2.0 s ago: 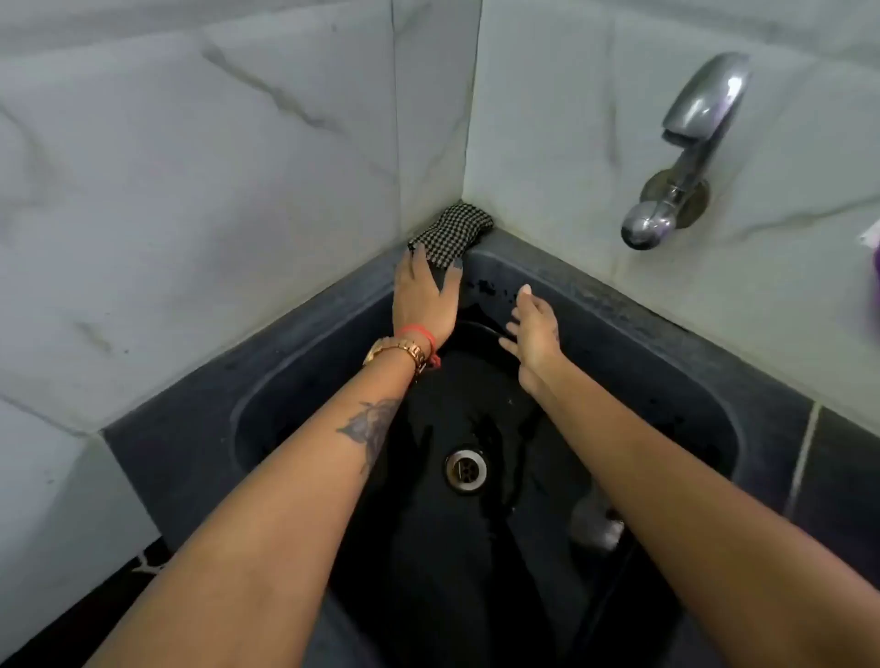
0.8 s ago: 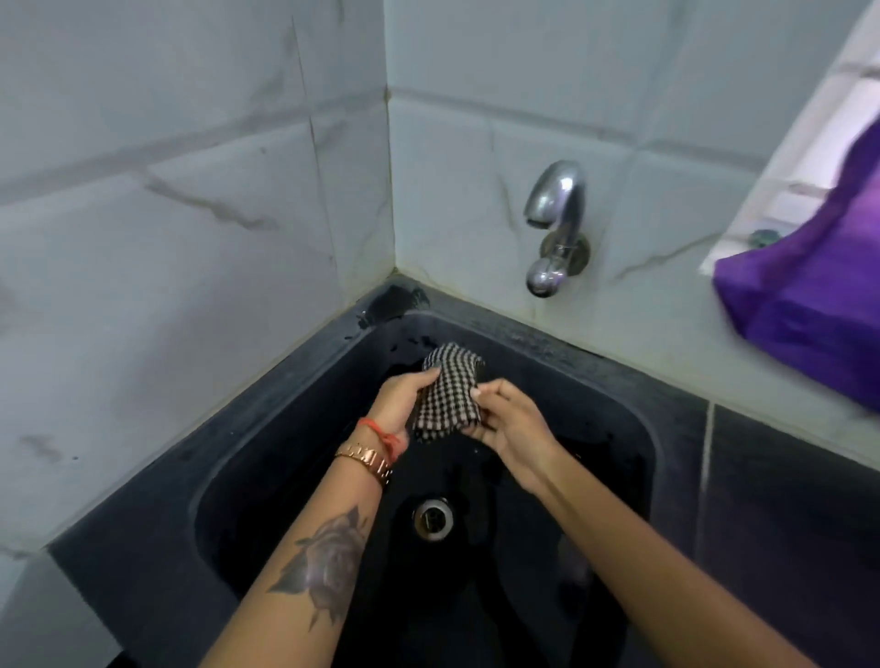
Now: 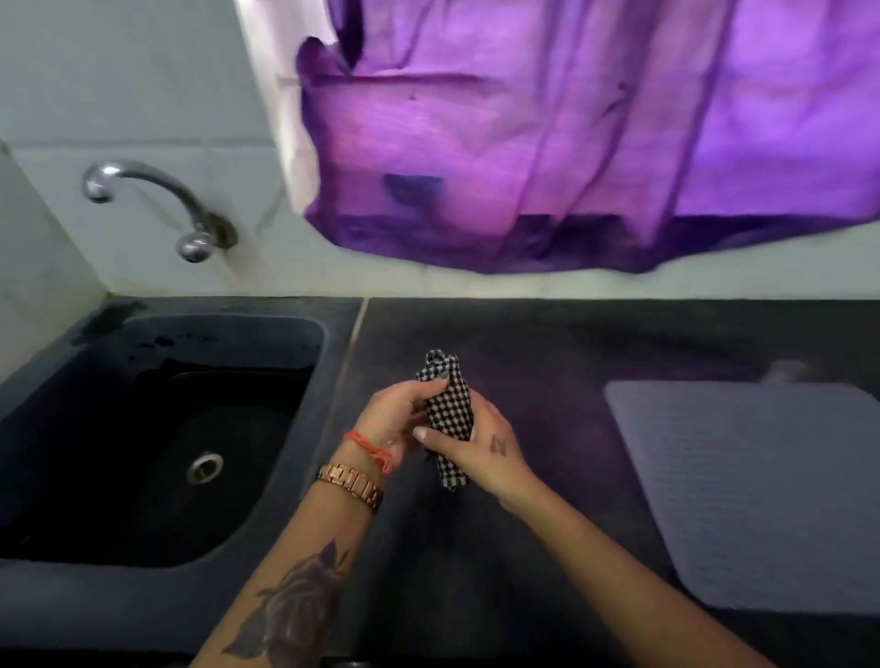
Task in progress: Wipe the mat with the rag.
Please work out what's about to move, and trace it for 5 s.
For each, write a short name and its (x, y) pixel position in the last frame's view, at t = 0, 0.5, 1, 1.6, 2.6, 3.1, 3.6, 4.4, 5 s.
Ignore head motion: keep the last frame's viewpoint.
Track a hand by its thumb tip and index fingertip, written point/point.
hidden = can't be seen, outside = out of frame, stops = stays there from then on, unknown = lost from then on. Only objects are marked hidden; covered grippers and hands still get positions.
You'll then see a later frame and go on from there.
black and white checkered rag: (448, 416) (759, 519) outside outside outside outside outside (867, 402) (874, 394)
left hand: (446, 387)/(452, 390) (672, 440)/(672, 441) (635, 450)/(600, 412) (633, 450)/(579, 410) (654, 448)/(579, 419) stops
right hand: (414, 430)/(436, 389) (704, 496)/(711, 483) outside outside (879, 434)/outside (871, 430)/outside (867, 422)/(872, 400) (849, 417)/(852, 390) (857, 398)/(859, 378)

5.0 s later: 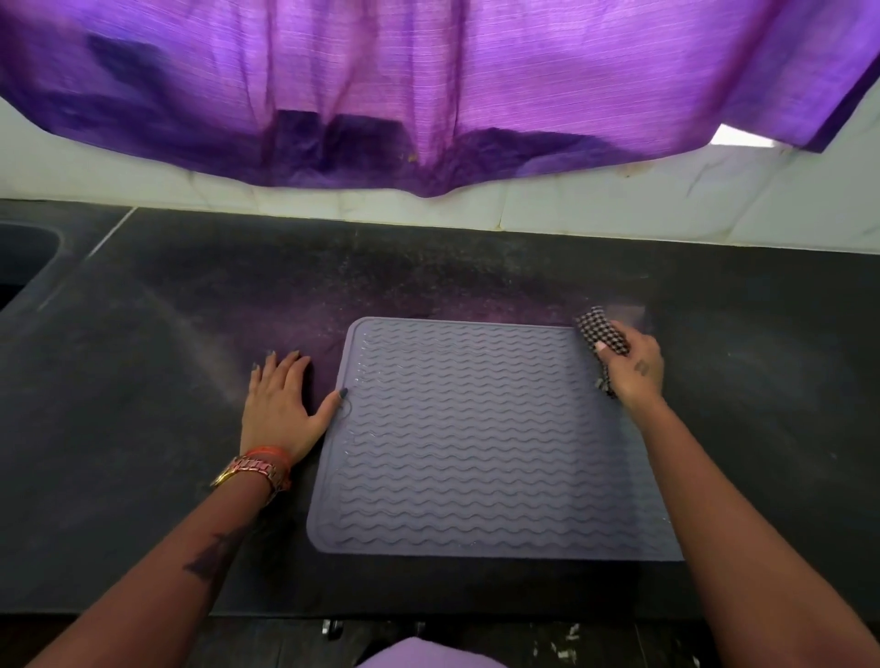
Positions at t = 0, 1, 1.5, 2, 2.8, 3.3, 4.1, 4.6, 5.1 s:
black and white checkered rag: (602, 342) (543, 345) (535, 336) (500, 335) (488, 325) (466, 323) (402, 338) (391, 347) (391, 341)
right hand: (598, 345)/(612, 324) (543, 345)/(552, 324) (533, 347)/(541, 325) (491, 354)/(510, 331) (486, 340)/(499, 312) (463, 334)/(474, 313) (401, 359)/(407, 328) (378, 352)/(391, 322) (385, 346)/(392, 318)

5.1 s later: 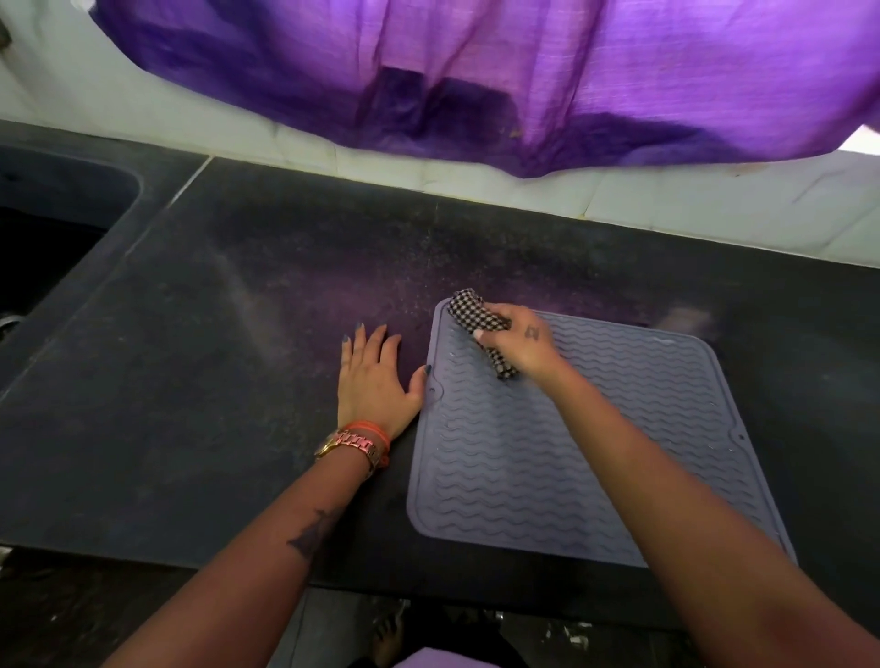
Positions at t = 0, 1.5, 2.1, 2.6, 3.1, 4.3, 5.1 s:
black and white checkered rag: (481, 326) (460, 342) (464, 357) (465, 354) (466, 347) (480, 378) (460, 410)
right hand: (477, 330)/(483, 302) (466, 348)/(444, 316) (465, 360)/(447, 338) (460, 340)/(454, 340) (459, 324)/(459, 307) (463, 353)/(457, 332) (449, 416)/(452, 363)

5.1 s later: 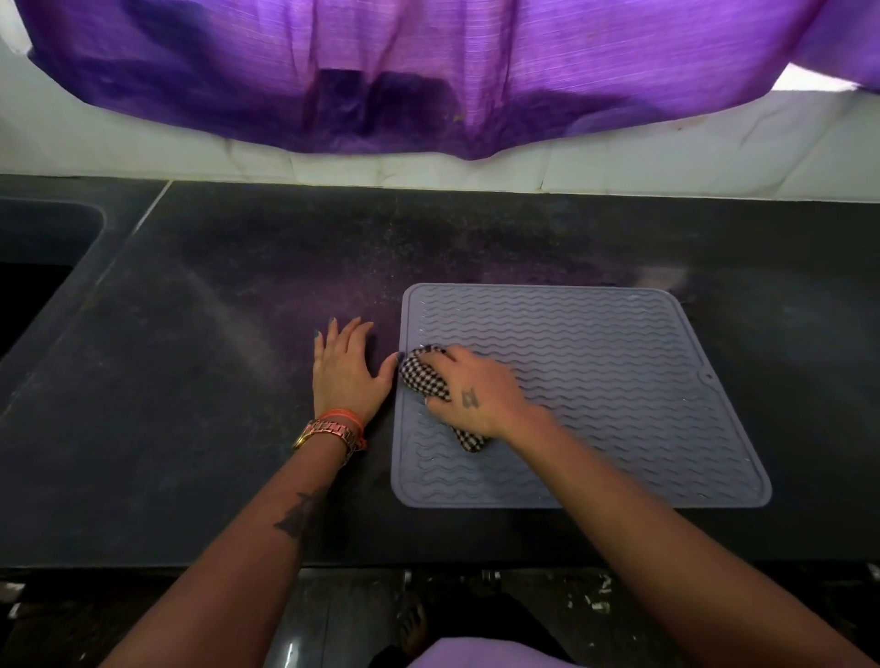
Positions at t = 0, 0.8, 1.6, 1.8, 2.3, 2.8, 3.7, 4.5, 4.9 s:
black and white checkered rag: (435, 387) (448, 409) (448, 396) (436, 402) (452, 400) (447, 427) (427, 380) (413, 428) (438, 397)
right hand: (424, 393)/(422, 344) (433, 402)/(414, 379) (436, 373)/(430, 354) (427, 380)/(425, 353) (442, 371)/(429, 353) (417, 427)/(408, 390) (430, 397)/(411, 371) (415, 432)/(386, 407) (427, 416)/(417, 364)

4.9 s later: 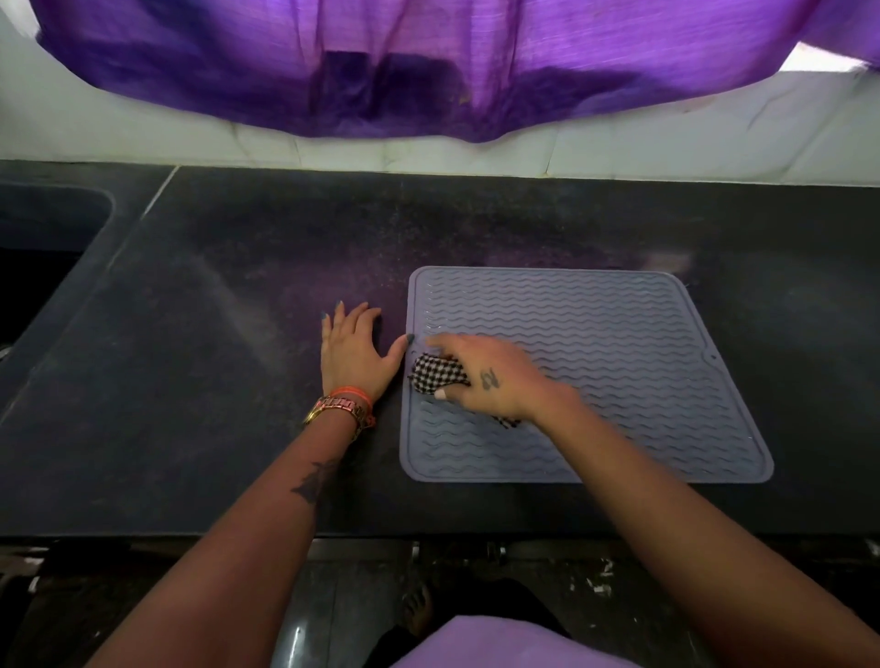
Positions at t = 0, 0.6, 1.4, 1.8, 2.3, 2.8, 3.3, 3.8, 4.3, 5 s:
black and white checkered rag: (445, 376) (425, 392) (427, 438) (429, 416) (439, 419) (472, 470) (489, 405) (428, 425) (438, 417) (427, 433)
right hand: (435, 394)/(424, 343) (421, 408)/(415, 369) (429, 455)/(402, 415) (431, 431)/(410, 393) (436, 430)/(411, 399) (453, 472)/(424, 449) (481, 373)/(461, 374) (416, 455)/(419, 391) (460, 422)/(423, 386) (458, 444)/(406, 418)

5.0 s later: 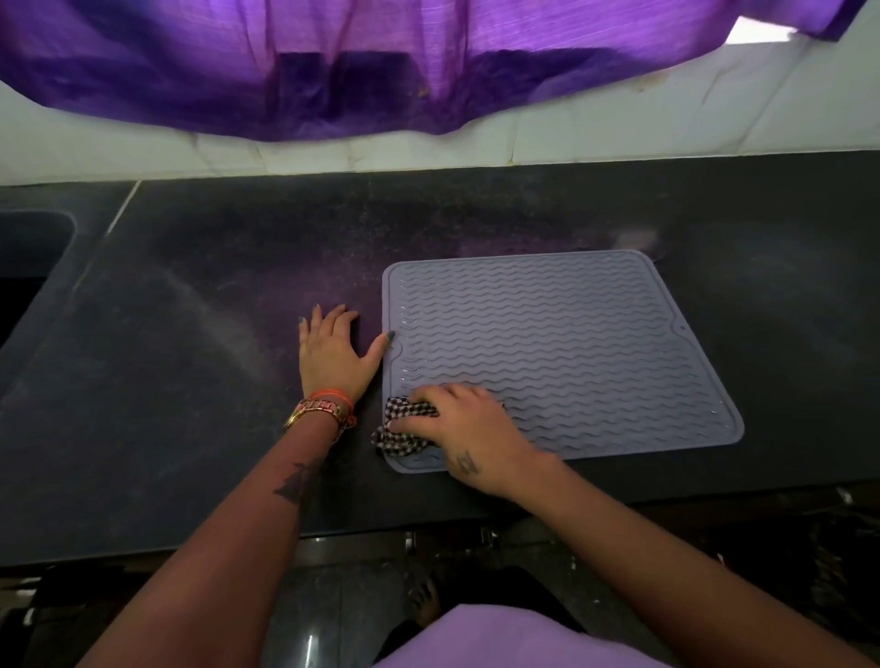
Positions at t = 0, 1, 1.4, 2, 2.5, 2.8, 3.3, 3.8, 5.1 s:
black and white checkered rag: (408, 426) (479, 445) (551, 436) (556, 421) (596, 435) (642, 431) (720, 381) (699, 360) (680, 338)
left hand: (387, 332)/(353, 311) (402, 335)/(350, 317) stops
right hand: (440, 434)/(387, 412) (517, 465)/(466, 451) (586, 457)/(539, 443) (589, 448)/(546, 418) (626, 457)/(585, 439) (676, 448)/(636, 436) (755, 402)/(732, 375) (708, 390)/(708, 359) (690, 360)/(679, 319)

